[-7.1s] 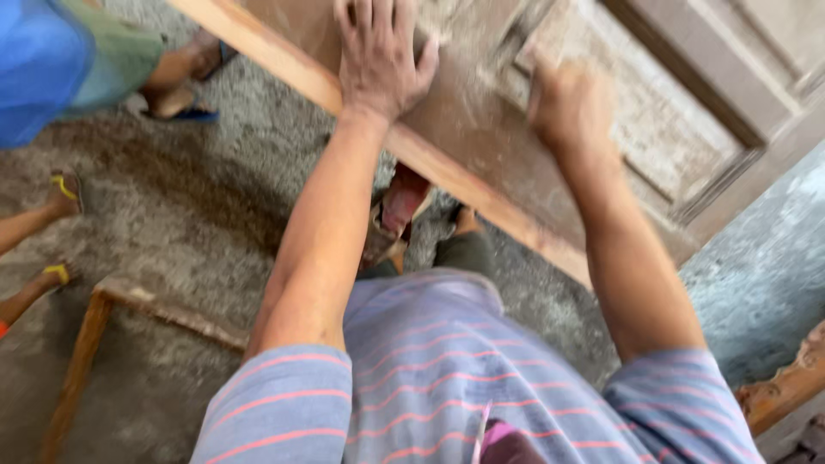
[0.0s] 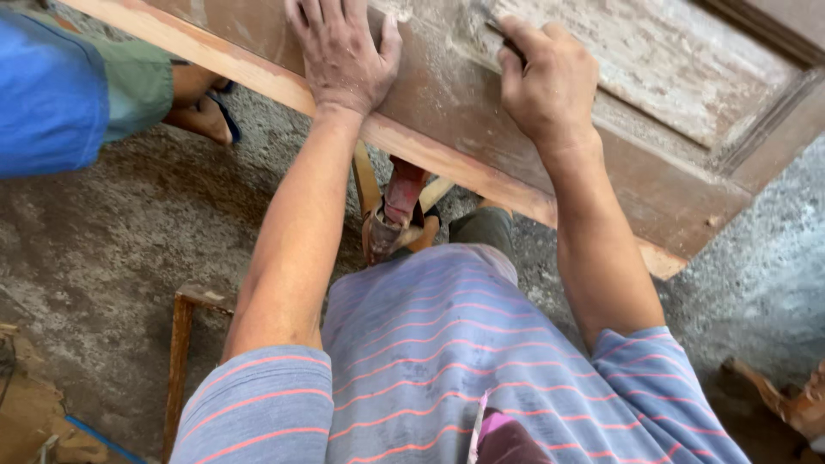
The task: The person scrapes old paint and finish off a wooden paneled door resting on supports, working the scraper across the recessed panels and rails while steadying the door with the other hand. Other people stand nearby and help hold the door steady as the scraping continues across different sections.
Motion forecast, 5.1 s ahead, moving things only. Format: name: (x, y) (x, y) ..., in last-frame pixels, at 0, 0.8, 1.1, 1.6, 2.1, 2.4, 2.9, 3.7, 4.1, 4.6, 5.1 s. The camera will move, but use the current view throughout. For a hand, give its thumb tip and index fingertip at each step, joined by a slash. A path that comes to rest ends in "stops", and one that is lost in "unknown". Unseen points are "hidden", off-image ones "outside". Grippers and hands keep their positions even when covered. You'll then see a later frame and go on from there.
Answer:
metal scraper with dark handle: (511, 44) (573, 87) (580, 79) (626, 146) (621, 233) (590, 216) (569, 68) (581, 25) outside outside outside
right hand: (492, 56)/(492, 26) (577, 111)/(569, 82) (586, 108)/(567, 69) (624, 168)/(626, 119) (631, 244)/(621, 218) (629, 243)/(603, 213) outside outside outside outside outside

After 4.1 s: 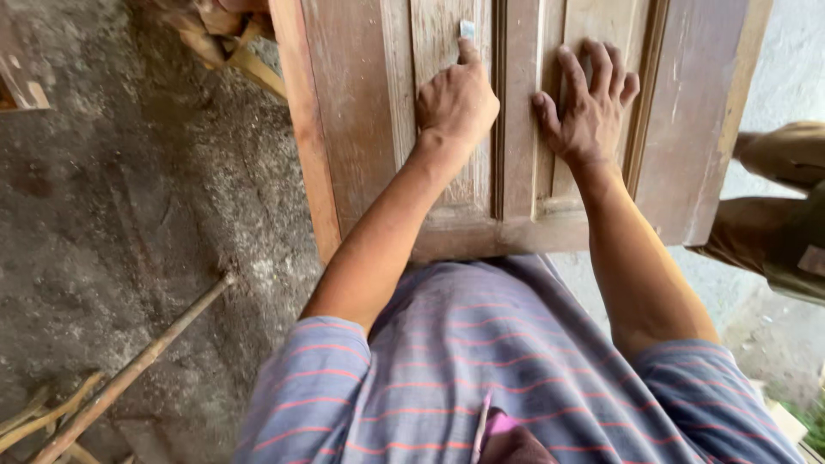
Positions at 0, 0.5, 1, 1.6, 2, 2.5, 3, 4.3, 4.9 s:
metal scraper with dark handle: (467, 54) (465, 63) (467, 17) (475, 7) (469, 22) (464, 16) (472, 3) outside outside
left hand: (465, 99)/(450, 48) (467, 86)/(456, 35) (468, 57)/(456, 6) (480, 40)/outside (474, 48)/(466, 9) (468, 51)/outside (470, 45)/outside (452, 38)/outside (444, 49)/outside

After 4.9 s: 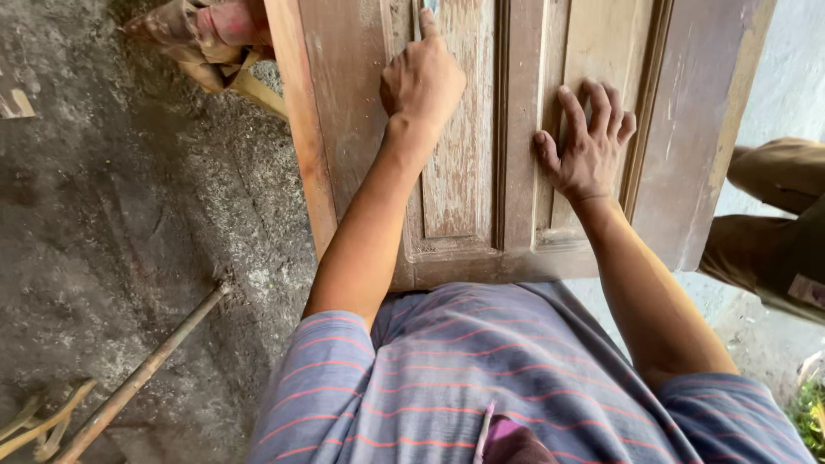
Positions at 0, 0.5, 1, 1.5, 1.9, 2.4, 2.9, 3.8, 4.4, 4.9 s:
metal scraper with dark handle: (428, 22) (438, 170) (435, 252) (451, 284) (426, 291) (318, 278) (299, 225) (303, 132) (404, 162) (454, 115)
left hand: (442, 76)/(417, 19) (446, 185)/(435, 151) (446, 270)/(428, 236) (462, 303)/(439, 264) (436, 309)/(412, 269) (324, 294)/(314, 264) (301, 247)/(291, 213) (289, 159)/(302, 98) (315, 144)/(333, 108) outside
right hand: (537, 130)/(563, 92) (534, 122)/(558, 83) (526, 180)/(539, 135) (519, 233)/(531, 195) (521, 226)/(535, 188) (515, 213)/(552, 183) (516, 215)/(560, 194) (331, 180)/(349, 162) (389, 168)/(394, 170) (438, 120)/(466, 104)

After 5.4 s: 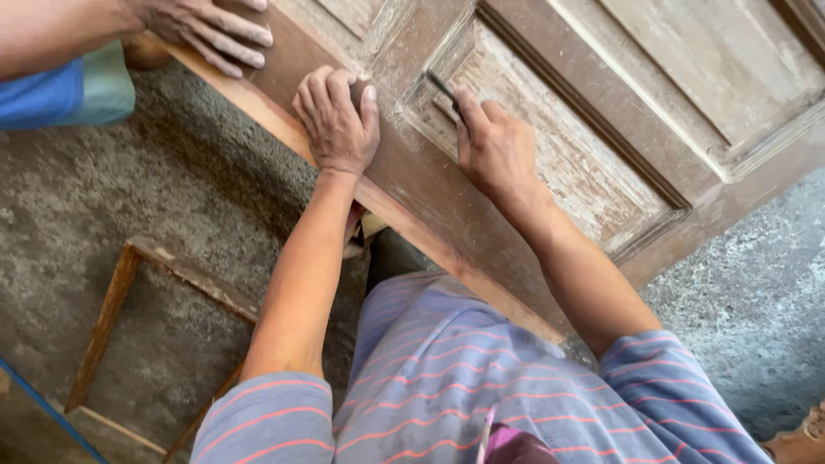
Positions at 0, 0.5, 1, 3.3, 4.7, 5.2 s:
metal scraper with dark handle: (455, 101) (484, 83) (460, 89) (434, 128) (497, 62) (452, 113)
right hand: (476, 105)/(478, 76) (474, 107)/(467, 79) (478, 114)/(477, 79) (459, 135)/(449, 110) (476, 96)/(472, 69) (471, 109)/(463, 91)

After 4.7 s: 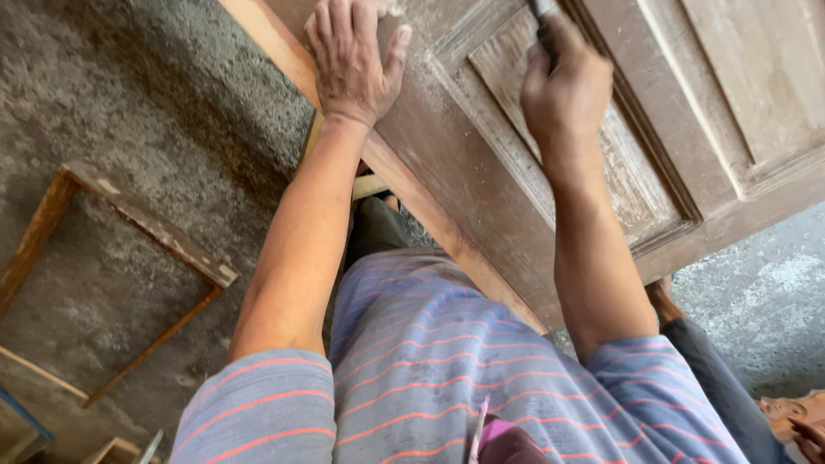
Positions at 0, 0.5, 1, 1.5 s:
metal scraper with dark handle: (544, 28) (479, 79) (522, 56) (537, 67)
left hand: (407, 28)/(376, 14) (410, 23)/(378, 2) (403, 27)/outside (405, 27)/(381, 8)
right hand: (512, 62)/(514, 31) (502, 77)/(496, 56) (510, 70)/(504, 41) (534, 89)/(537, 55)

